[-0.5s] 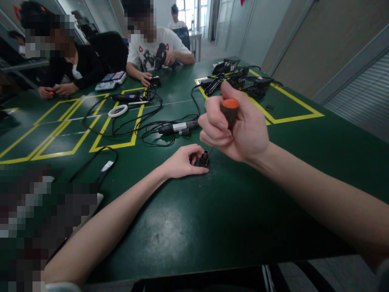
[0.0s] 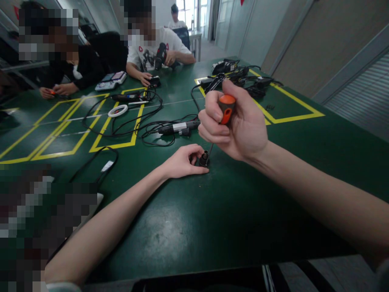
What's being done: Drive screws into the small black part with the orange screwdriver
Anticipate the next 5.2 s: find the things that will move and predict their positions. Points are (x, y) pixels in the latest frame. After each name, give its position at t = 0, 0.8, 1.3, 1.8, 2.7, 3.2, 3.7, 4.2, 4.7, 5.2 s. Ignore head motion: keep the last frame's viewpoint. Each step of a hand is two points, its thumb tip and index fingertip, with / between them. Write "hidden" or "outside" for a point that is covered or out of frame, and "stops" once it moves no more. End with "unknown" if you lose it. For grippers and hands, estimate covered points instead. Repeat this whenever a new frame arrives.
orange and black screwdriver: (224, 116) (228, 118) (224, 124) (220, 118) (223, 118) (220, 118) (224, 122) (226, 119) (222, 117) (222, 117)
right hand: (222, 56)/(220, 118) (233, 50)/(227, 126) (226, 56)/(221, 135) (215, 69)/(215, 119) (224, 67)/(226, 123) (211, 78)/(218, 111) (227, 59)/(221, 127) (225, 59)/(224, 128) (220, 69)/(220, 111) (217, 79)/(222, 112)

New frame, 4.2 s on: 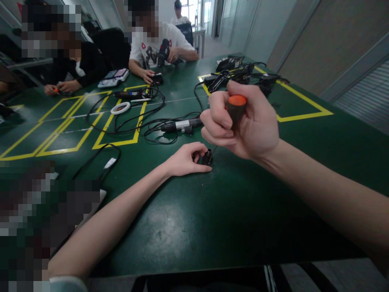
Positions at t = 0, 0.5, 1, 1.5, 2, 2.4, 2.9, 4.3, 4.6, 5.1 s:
orange and black screwdriver: (233, 115) (229, 113) (229, 113) (234, 113) (227, 119) (219, 128) (227, 128) (226, 124) stops
right hand: (234, 50)/(230, 124) (228, 62)/(226, 107) (226, 72)/(229, 107) (234, 50)/(231, 119) (216, 85)/(223, 110) (201, 118)/(197, 131) (228, 119)/(204, 133) (208, 140)/(213, 129) (208, 141)/(218, 138) (203, 147)/(211, 144)

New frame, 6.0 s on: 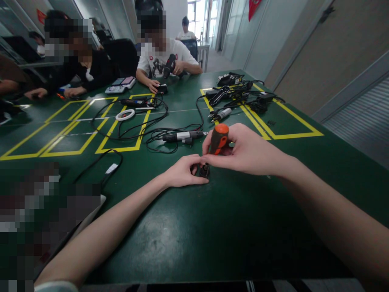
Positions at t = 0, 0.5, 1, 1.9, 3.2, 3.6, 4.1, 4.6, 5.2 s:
orange and black screwdriver: (217, 142) (225, 145) (224, 143) (231, 142) (227, 140) (225, 137) (223, 138) (230, 141) (224, 138)
right hand: (203, 161)/(208, 158) (206, 161)/(207, 153) (205, 160)/(209, 155) (203, 154)/(205, 147) (204, 151)/(207, 142) (206, 147)/(211, 144) (204, 147)/(209, 142) (203, 144)/(210, 143) (204, 147)/(206, 140)

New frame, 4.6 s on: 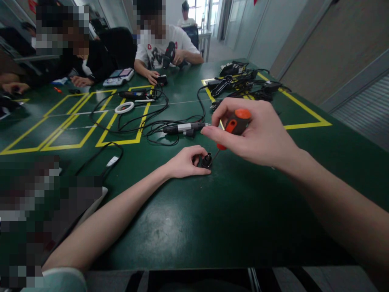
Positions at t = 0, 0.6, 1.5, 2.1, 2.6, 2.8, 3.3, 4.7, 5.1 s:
orange and black screwdriver: (233, 128) (227, 125) (229, 127) (229, 126) (234, 128) (226, 124) (224, 126) (224, 127) (234, 124)
right hand: (205, 132)/(212, 131) (206, 136)/(207, 128) (205, 135)/(210, 126) (206, 135)/(209, 127) (204, 131)/(211, 124) (205, 131)/(210, 120) (206, 128)/(213, 127) (231, 82)/(225, 122) (234, 94)/(233, 119)

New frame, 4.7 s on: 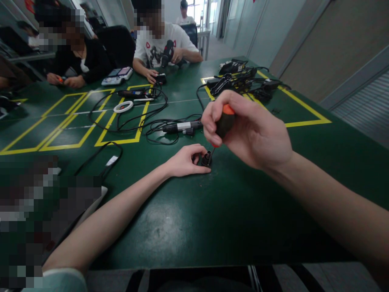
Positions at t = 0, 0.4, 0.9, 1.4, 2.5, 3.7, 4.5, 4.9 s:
orange and black screwdriver: (224, 124) (234, 122) (235, 118) (225, 117) (229, 120) (218, 126) (224, 116) (224, 118)
right hand: (230, 78)/(225, 119) (233, 90)/(233, 117) (239, 72)/(233, 113) (239, 65)/(220, 113) (233, 71)/(227, 116) (208, 86)/(215, 120) (226, 54)/(221, 113) (221, 74)/(223, 114)

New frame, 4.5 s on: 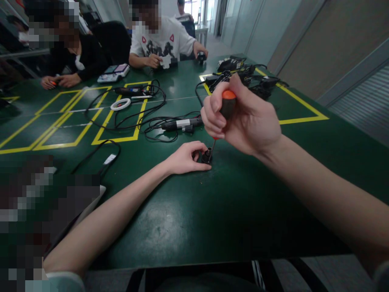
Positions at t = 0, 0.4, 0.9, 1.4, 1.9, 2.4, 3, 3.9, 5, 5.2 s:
orange and black screwdriver: (226, 110) (227, 111) (226, 121) (236, 118) (237, 118) (234, 115) (228, 119) (225, 123) (233, 120) (227, 121)
left hand: (213, 169)/(208, 160) (214, 169)/(206, 159) (215, 170)/(203, 160) (214, 170)/(203, 160) (215, 169)/(205, 160) (214, 169)/(205, 160) (213, 169)/(209, 156) (200, 156)/(207, 153) (215, 166)/(209, 158) (214, 166)/(208, 157)
right hand: (229, 43)/(223, 107) (225, 65)/(225, 107) (221, 100)/(214, 112) (211, 130)/(227, 113) (210, 134)/(209, 136) (205, 138)/(218, 127) (205, 146)/(218, 133) (210, 150)/(213, 157) (211, 145)/(221, 139) (209, 144)/(215, 143)

